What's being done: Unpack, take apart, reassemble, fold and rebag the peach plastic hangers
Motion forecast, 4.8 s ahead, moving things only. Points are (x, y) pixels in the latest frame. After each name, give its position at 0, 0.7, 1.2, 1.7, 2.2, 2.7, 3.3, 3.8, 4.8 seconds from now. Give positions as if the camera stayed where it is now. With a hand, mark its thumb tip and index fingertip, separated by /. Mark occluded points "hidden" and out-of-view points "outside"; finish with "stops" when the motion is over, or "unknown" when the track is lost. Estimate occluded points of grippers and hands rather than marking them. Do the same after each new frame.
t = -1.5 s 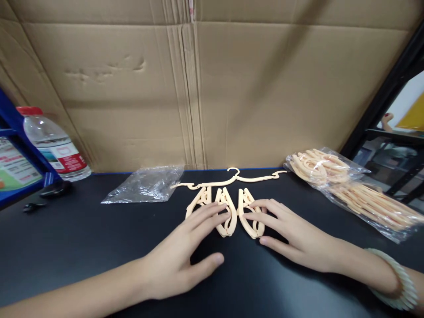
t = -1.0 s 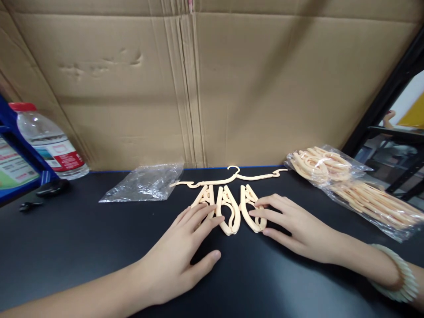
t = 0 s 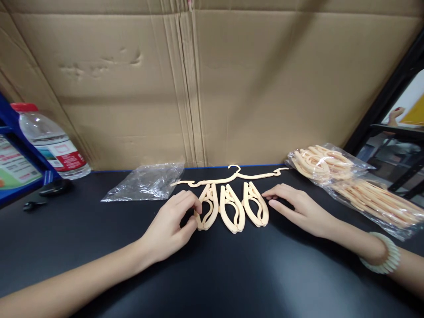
peach plastic folding hanger: (234, 177) (240, 177) (261, 147) (236, 181) (232, 180) (238, 226) (237, 234) (239, 245) (282, 188)
left hand: (191, 217)/(199, 220) (195, 212)/(203, 215) (193, 195)/(194, 182) (205, 212)/(210, 192) (205, 205)/(207, 199) (206, 207)/(202, 211) (222, 227)/(221, 218) (223, 239)/(232, 219) (219, 235)/(228, 219)
right hand: (271, 201)/(263, 199) (275, 183)/(270, 182) (289, 173)/(290, 173) (279, 197)/(268, 191) (289, 190)/(276, 181) (277, 199)/(270, 190) (270, 263)/(243, 231) (275, 293)/(242, 237) (283, 195)/(268, 182)

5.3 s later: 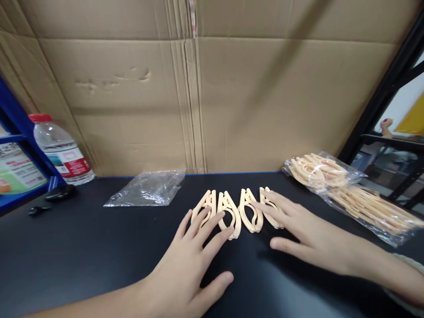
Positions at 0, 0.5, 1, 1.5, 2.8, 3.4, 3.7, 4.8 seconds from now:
peach plastic folding hanger: (272, 208) (259, 184) (259, 182) (259, 182) (259, 182) (274, 193) (276, 194) (266, 233)
peach plastic folding hanger: (250, 211) (241, 184) stops
peach plastic folding hanger: (229, 215) (224, 185) stops
peach plastic folding hanger: (205, 209) (205, 184) stops
clear plastic bag: (148, 189) (148, 189) (145, 189) (247, 231) (243, 234) (240, 229) (239, 223) (235, 215)
left hand: (226, 271)/(236, 233) (229, 220)/(228, 195) (181, 190)/(175, 178) (235, 268)/(238, 269) (223, 253)/(240, 222) (219, 259)/(245, 257) (223, 257)/(244, 251) (223, 253)/(242, 231)
right hand: (273, 244)/(256, 204) (246, 217)/(236, 192) (255, 196)/(247, 194) (275, 180)/(266, 181) (263, 205)/(244, 201) (282, 202)/(271, 193) (293, 200)/(281, 200) (293, 236)/(283, 237)

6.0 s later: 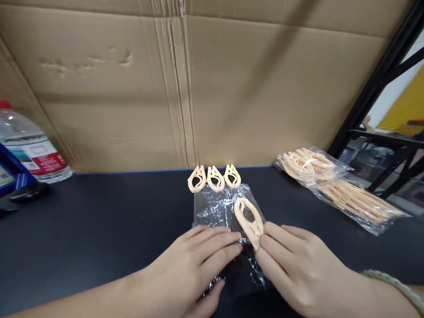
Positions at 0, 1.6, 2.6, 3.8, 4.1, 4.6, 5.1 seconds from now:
peach plastic folding hanger: (232, 177) (233, 178) (284, 290) (250, 215) stops
peach plastic folding hanger: (215, 179) (215, 179) (215, 179) (215, 179) (216, 180) (250, 178) (281, 297)
clear plastic bag: (229, 225) (235, 249) (237, 252) (239, 249) (238, 250) (237, 250) (234, 249)
left hand: (217, 274)/(246, 247) (217, 268)/(245, 259) (217, 264)/(246, 248) (215, 265)/(246, 261) (217, 266)/(243, 260) (215, 258)/(233, 268) (213, 256)/(237, 253)
right hand: (266, 257)/(271, 272) (250, 180)/(227, 173) outside (243, 184)/(231, 181) (226, 174)/(212, 174) (266, 175)/(259, 176) outside

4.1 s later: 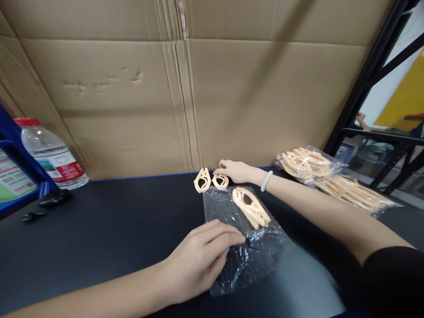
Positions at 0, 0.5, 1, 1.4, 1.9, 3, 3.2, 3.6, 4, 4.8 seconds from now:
peach plastic folding hanger: (249, 208) (249, 208) (249, 208) (240, 206) (228, 202) (227, 205) stops
peach plastic folding hanger: (252, 206) (252, 206) (252, 206) (239, 198) (240, 201) (240, 203) (240, 203) (240, 203) (240, 203) (244, 200)
peach plastic folding hanger: (220, 180) (251, 176) (276, 255) (236, 229) (234, 239) (210, 210) (210, 210) (210, 210) (210, 210) (215, 206)
peach plastic folding hanger: (203, 181) (203, 181) (203, 181) (203, 181) (203, 181) (203, 181) (202, 181) (216, 180) (247, 174) (238, 226)
clear plastic bag: (244, 234) (243, 234) (241, 232) (233, 226) (231, 227) (234, 230) (233, 229) (235, 230) (236, 230) (232, 231)
left hand: (227, 248)/(248, 242) (224, 242)/(241, 249) (223, 239)/(243, 235) (223, 239)/(242, 233) (222, 238)/(244, 234) (219, 235)/(236, 241) (217, 237)/(236, 243) (212, 240)/(234, 245) (216, 240)/(240, 240) (215, 231)/(236, 223)
right hand: (229, 174)/(216, 174) (266, 172)/(259, 174) (327, 306)/(301, 295) (249, 274)/(236, 255) (247, 280)/(240, 268) (233, 189)/(221, 194) (219, 179)/(197, 176) (226, 185)/(219, 179) (258, 176)/(251, 175) (257, 250)/(238, 241)

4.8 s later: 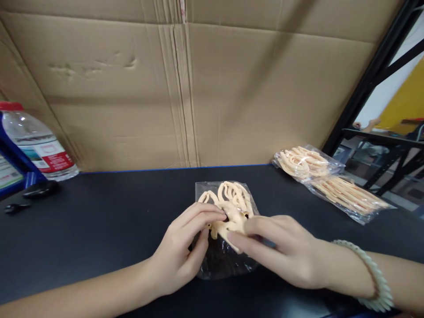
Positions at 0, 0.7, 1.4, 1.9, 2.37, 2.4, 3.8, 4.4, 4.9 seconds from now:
peach plastic folding hanger: (221, 203) (221, 203) (228, 206) (228, 206) (230, 201) (231, 200) hidden hidden hidden
peach plastic folding hanger: (209, 203) (205, 214) hidden hidden hidden hidden hidden hidden hidden
peach plastic folding hanger: (232, 225) (212, 213) (207, 213) (207, 213) (213, 209) (214, 209) hidden hidden hidden
clear plastic bag: (225, 230) (226, 224) (225, 213) (227, 213) (228, 211) (229, 210) (234, 234) (246, 236) (324, 236)
left hand: (208, 229)/(230, 221) (193, 257)/(205, 227) (196, 220)/(195, 212) (194, 226)/(198, 233) (195, 232)/(206, 236) (196, 235)/(209, 236) (218, 226)/(232, 201) (215, 267)/(238, 216) (320, 282)/(312, 221)
right hand: (251, 251)/(231, 240) (275, 245)/(260, 238) (257, 216)/(264, 221) (253, 211)/(262, 218) (254, 208)/(262, 214) (255, 207)/(263, 213) (254, 218)/(247, 213) (285, 262)/(250, 223) (350, 220)/(329, 202)

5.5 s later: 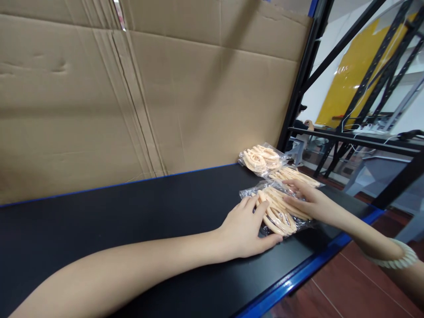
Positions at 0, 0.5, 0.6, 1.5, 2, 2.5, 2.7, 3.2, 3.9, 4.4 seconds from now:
clear plastic bag: (278, 209) (280, 201) (278, 196) (280, 190) stops
left hand: (284, 242)/(274, 204) (284, 229)/(274, 200) (286, 221)/(275, 196) (213, 249)/(223, 242) (202, 227)/(202, 237) (202, 228)/(205, 237) stops
right hand: (283, 195)/(280, 184) (287, 184)/(282, 174) (287, 180)/(282, 170) (207, 209)/(198, 216) (210, 228)/(205, 231) (210, 228)/(205, 233) (213, 229)/(206, 233) (213, 227)/(207, 234) (209, 228)/(205, 233) (212, 229)/(208, 232)

